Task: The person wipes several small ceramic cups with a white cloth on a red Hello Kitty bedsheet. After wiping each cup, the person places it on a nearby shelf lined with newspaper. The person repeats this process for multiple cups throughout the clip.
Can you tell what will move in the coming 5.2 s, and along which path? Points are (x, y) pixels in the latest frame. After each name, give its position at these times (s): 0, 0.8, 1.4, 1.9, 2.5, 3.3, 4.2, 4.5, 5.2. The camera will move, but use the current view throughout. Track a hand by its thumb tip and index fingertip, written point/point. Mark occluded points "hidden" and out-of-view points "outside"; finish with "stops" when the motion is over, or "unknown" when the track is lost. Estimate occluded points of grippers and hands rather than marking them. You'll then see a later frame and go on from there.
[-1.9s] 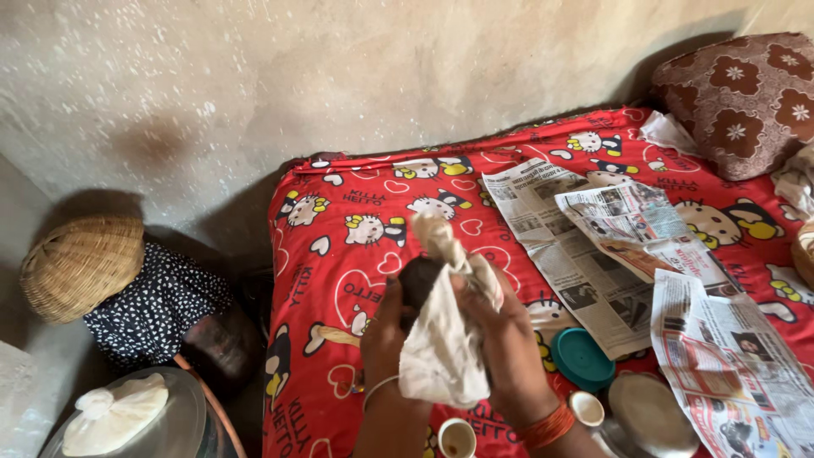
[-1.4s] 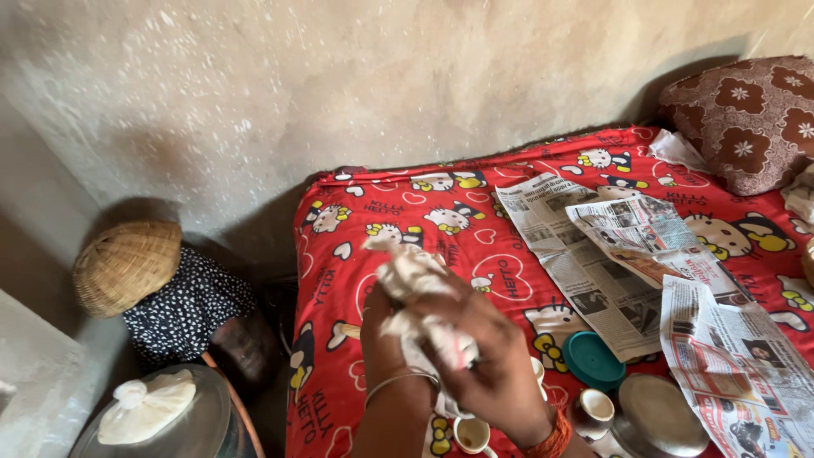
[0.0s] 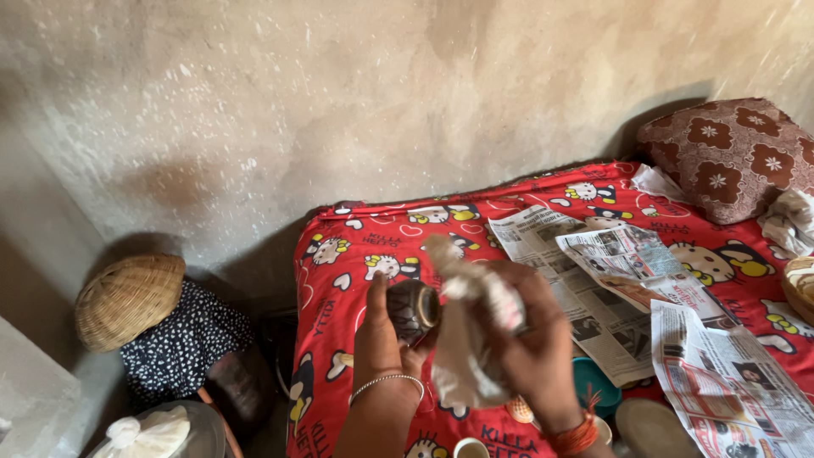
small dark brown ceramic cup: (412, 308) (403, 292) (391, 297) (395, 306) (388, 320) (412, 327) (427, 340) (443, 302) (443, 347)
white wiping cloth: (468, 324) (439, 326) (434, 339) (436, 341) (433, 356) (460, 370) (449, 345) (460, 357) (451, 377)
left hand: (376, 281)/(402, 293) (375, 258)/(402, 273) (363, 271)/(385, 273) (369, 282)/(395, 288) (366, 288)/(375, 309) (443, 334)/(411, 311) (423, 281)/(410, 327) (421, 250)/(453, 254) (447, 294)/(452, 328)
right hand: (475, 299)/(485, 272) (466, 357)/(450, 297) (440, 356)/(419, 310) (436, 352)/(422, 307) (436, 360)/(425, 316) (465, 342)/(462, 322) (461, 363)/(452, 353) (465, 350)/(455, 334) (458, 388)/(451, 371)

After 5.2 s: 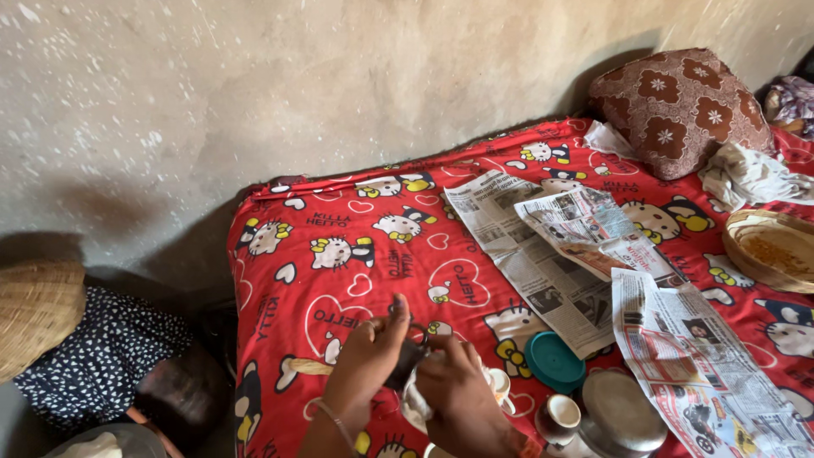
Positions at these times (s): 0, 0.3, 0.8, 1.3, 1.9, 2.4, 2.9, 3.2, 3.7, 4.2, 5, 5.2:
small dark brown ceramic cup: (404, 363) (407, 338) (412, 355) (419, 354) (399, 351) (386, 370) (269, 420) outside outside hidden hidden hidden
white wiping cloth: (417, 397) (426, 401) (422, 391) (424, 400) (430, 401) (416, 412) (397, 417) outside outside hidden hidden hidden
left hand: (405, 301)/(413, 337) (402, 301)/(411, 277) (399, 302)/(403, 336) (410, 314)/(406, 302) (416, 345)/(408, 355) (408, 339)/(396, 369) (287, 387)/(283, 389) outside outside unknown
right hand: (426, 408)/(416, 391) (425, 402)/(413, 378) (416, 395)/(410, 378) (415, 415)/(401, 382) (426, 399)/(411, 378) (424, 434)/(410, 418) (402, 424)/(387, 377) outside/(241, 451) outside unknown

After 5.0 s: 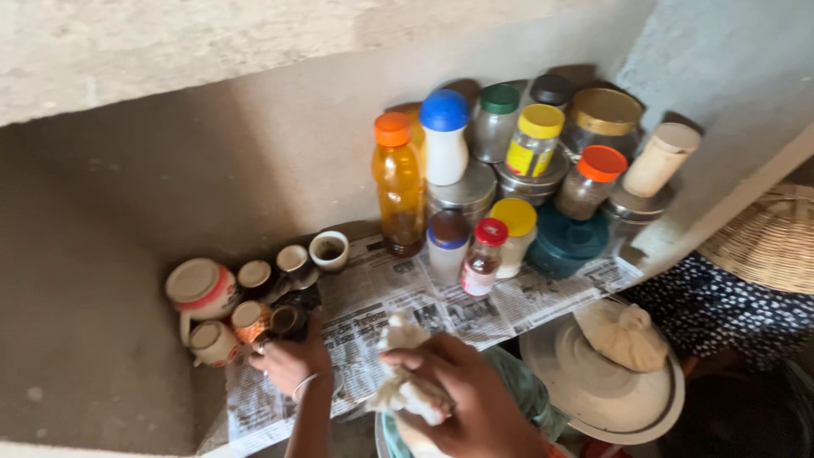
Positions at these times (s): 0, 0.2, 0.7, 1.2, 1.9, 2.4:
small dark brown ceramic cup: (289, 322) (285, 328) (291, 305) (312, 293) hidden hidden
white wiping cloth: (407, 379) (405, 383) (394, 381) (492, 405) hidden hidden
left hand: (317, 312)/(253, 344) (313, 330)/(256, 353) (322, 341)/(311, 309) (415, 366)/(402, 306) outside unknown
right hand: (397, 415)/(387, 357) (398, 420)/(388, 363) (383, 417)/(376, 364) (472, 432)/(473, 370) unknown

